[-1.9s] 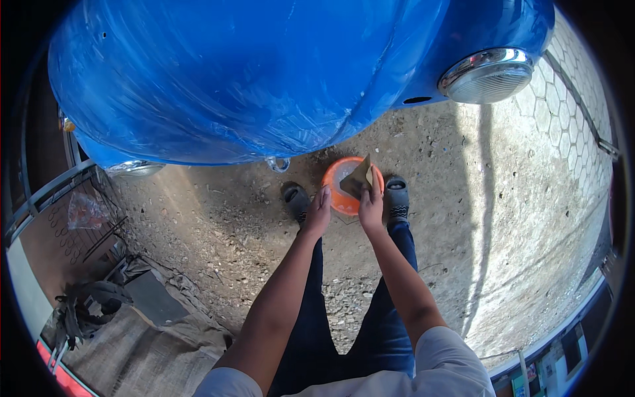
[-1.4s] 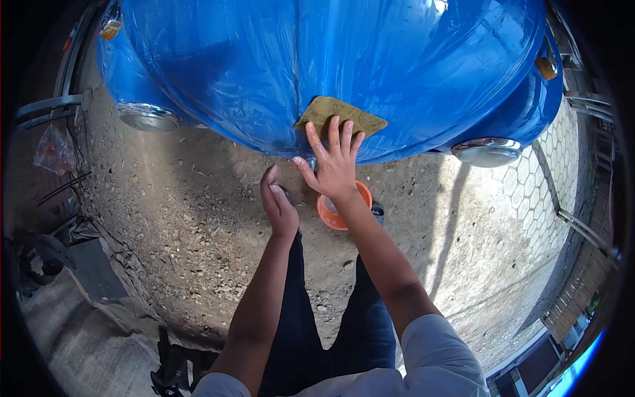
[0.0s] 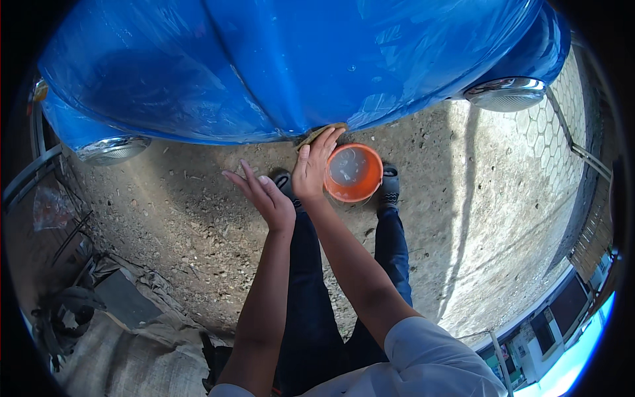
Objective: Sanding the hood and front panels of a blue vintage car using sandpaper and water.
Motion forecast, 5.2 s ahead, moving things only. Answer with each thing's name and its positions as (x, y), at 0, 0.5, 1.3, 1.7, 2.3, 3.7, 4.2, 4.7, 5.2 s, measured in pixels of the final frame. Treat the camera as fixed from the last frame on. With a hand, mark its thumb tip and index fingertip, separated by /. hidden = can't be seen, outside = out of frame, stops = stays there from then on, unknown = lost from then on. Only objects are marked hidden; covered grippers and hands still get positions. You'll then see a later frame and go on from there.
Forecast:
olive sandpaper sheet: (319, 134) (343, 123) (381, 105) (383, 99) (374, 100) outside outside hidden hidden
left hand: (263, 175)/(241, 160) (255, 165)/(254, 148) (284, 63)/(246, 10) unknown
right hand: (294, 146)/(319, 121) (363, 123)/(345, 105) (389, 100)/(378, 103) (375, 90)/(383, 101) (406, 100)/(413, 116) outside unknown

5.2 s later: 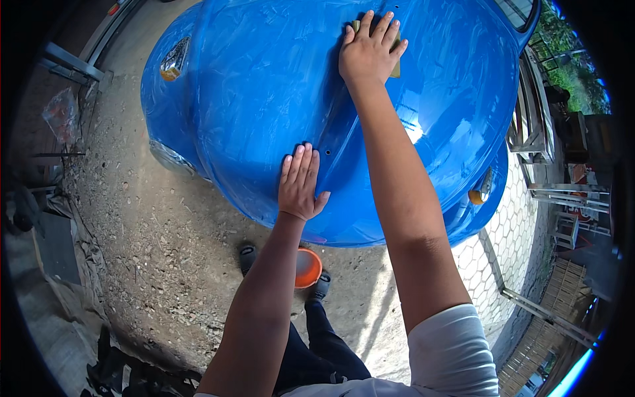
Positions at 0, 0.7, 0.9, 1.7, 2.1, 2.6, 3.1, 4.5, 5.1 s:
olive sandpaper sheet: (377, 48) (356, 99) (317, 184) (339, 298) (328, 296) (280, 277) (231, 238) (216, 237) (292, 124)
orange plastic bucket: (304, 268) (304, 268) (304, 268) (299, 264) (279, 271) (232, 247) (218, 233) stops
left hand: (329, 190)/(311, 150) (317, 174)/(285, 139) (294, 241)/(269, 211) (290, 278)/(290, 283) (278, 269)/(281, 274) (241, 250)/(243, 251) (214, 240)/(220, 242) (200, 255)/(203, 255) (200, 213)/(204, 208)
right hand: (349, 31)/(371, 12) (322, 91)/(342, 64) (298, 184)/(302, 159) (339, 285)/(339, 283) (330, 280)/(329, 279) (283, 260)/(272, 264) (229, 230)/(230, 230) (216, 238)/(217, 232) (253, 164)/(274, 123)

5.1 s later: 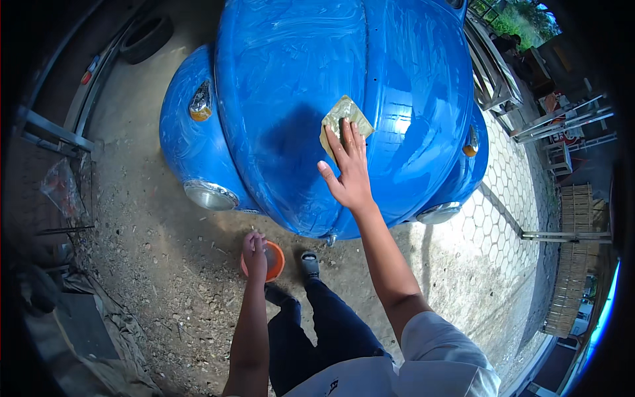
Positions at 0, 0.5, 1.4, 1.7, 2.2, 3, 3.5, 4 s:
olive sandpaper sheet: (345, 126) (342, 131) (343, 5) (343, 9) (327, 118) outside (336, 66) (312, 1)
left hand: (256, 234)/(256, 231) (286, 159)/(275, 151) (298, 69)/(286, 48) (300, 71)/(288, 49) (304, 65)/(297, 48) (301, 71)/(295, 53) (308, 69)/(297, 52) (310, 60)/(298, 51)
right hand: (323, 161)/(330, 130) (324, 122)/(345, 102) outside (329, 2)/outside (315, 111)/(345, 99) outside (319, 63)/(339, 48) outside

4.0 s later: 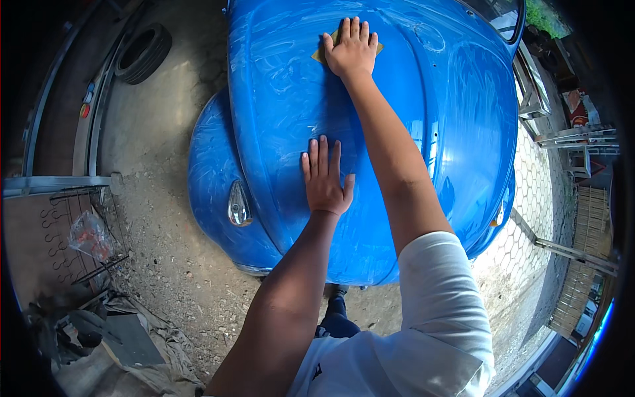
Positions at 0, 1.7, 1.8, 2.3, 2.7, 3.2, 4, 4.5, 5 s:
olive sandpaper sheet: (342, 47) (325, 244) (322, 258) (341, 266) (339, 259) (367, 223) (384, 196) (325, 156) (294, 222)
left hand: (352, 171)/(335, 143) (259, 168)/(243, 154) (261, 169)/(245, 154) (258, 168)/(243, 151) (306, 191)/(293, 164) (332, 215)/(324, 190) (328, 223)/(325, 197) (339, 227)/(331, 200) (246, 196)/(247, 184)
right hand: (327, 37)/(350, 20) (306, 239)/(314, 219) (305, 260)/(306, 243) (340, 258)/(355, 243) (331, 257)/(344, 244) (358, 216)/(378, 197) (377, 190)/(410, 177) (315, 152)/(344, 122) (282, 221)/(294, 199)

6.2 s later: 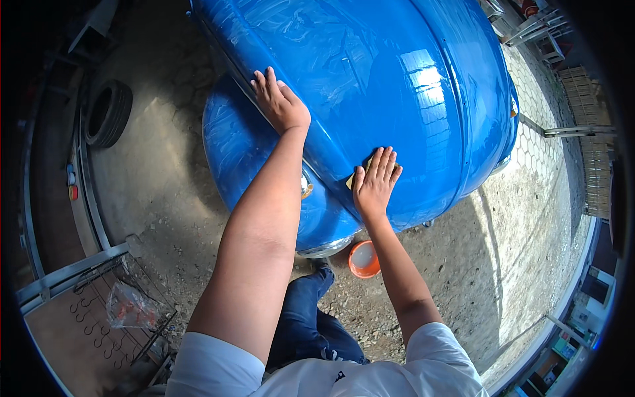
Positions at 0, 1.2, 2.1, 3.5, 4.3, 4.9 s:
olive sandpaper sheet: (362, 175) (339, 48) (297, 95) (308, 54) (367, 89) outside
left hand: (279, 82)/(268, 68) (287, 94)/(270, 82) (284, 100)/(272, 85) (282, 98)/(266, 86) (308, 52)/(290, 40) (323, 38)/(302, 18)
right hand: (360, 167)/(381, 149) (338, 41)/(358, 25) (294, 87)/(290, 63) (302, 50)/(307, 28) (359, 88)/(386, 74) outside

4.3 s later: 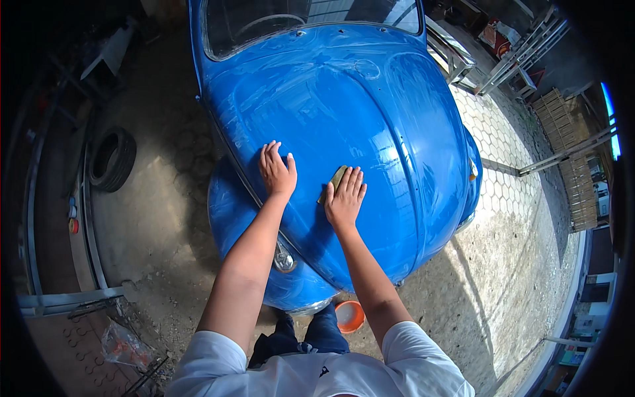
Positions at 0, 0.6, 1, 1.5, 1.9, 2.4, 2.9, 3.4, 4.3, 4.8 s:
olive sandpaper sheet: (336, 183) (323, 69) (339, 80) (290, 89) (304, 78) (321, 70) (287, 66) (233, 109) (245, 87) (292, 158)
left hand: (291, 154)/(278, 142) (303, 139)/(287, 120) unknown
right hand: (330, 182)/(352, 168) (310, 73)/(332, 57) (329, 82)/(348, 69) (285, 98)/(288, 77) (302, 83)/(303, 67) (312, 78)/(319, 66) (276, 75)/(277, 61) (240, 108)/(231, 98) (238, 99)/(231, 86) (287, 177)/(276, 160)

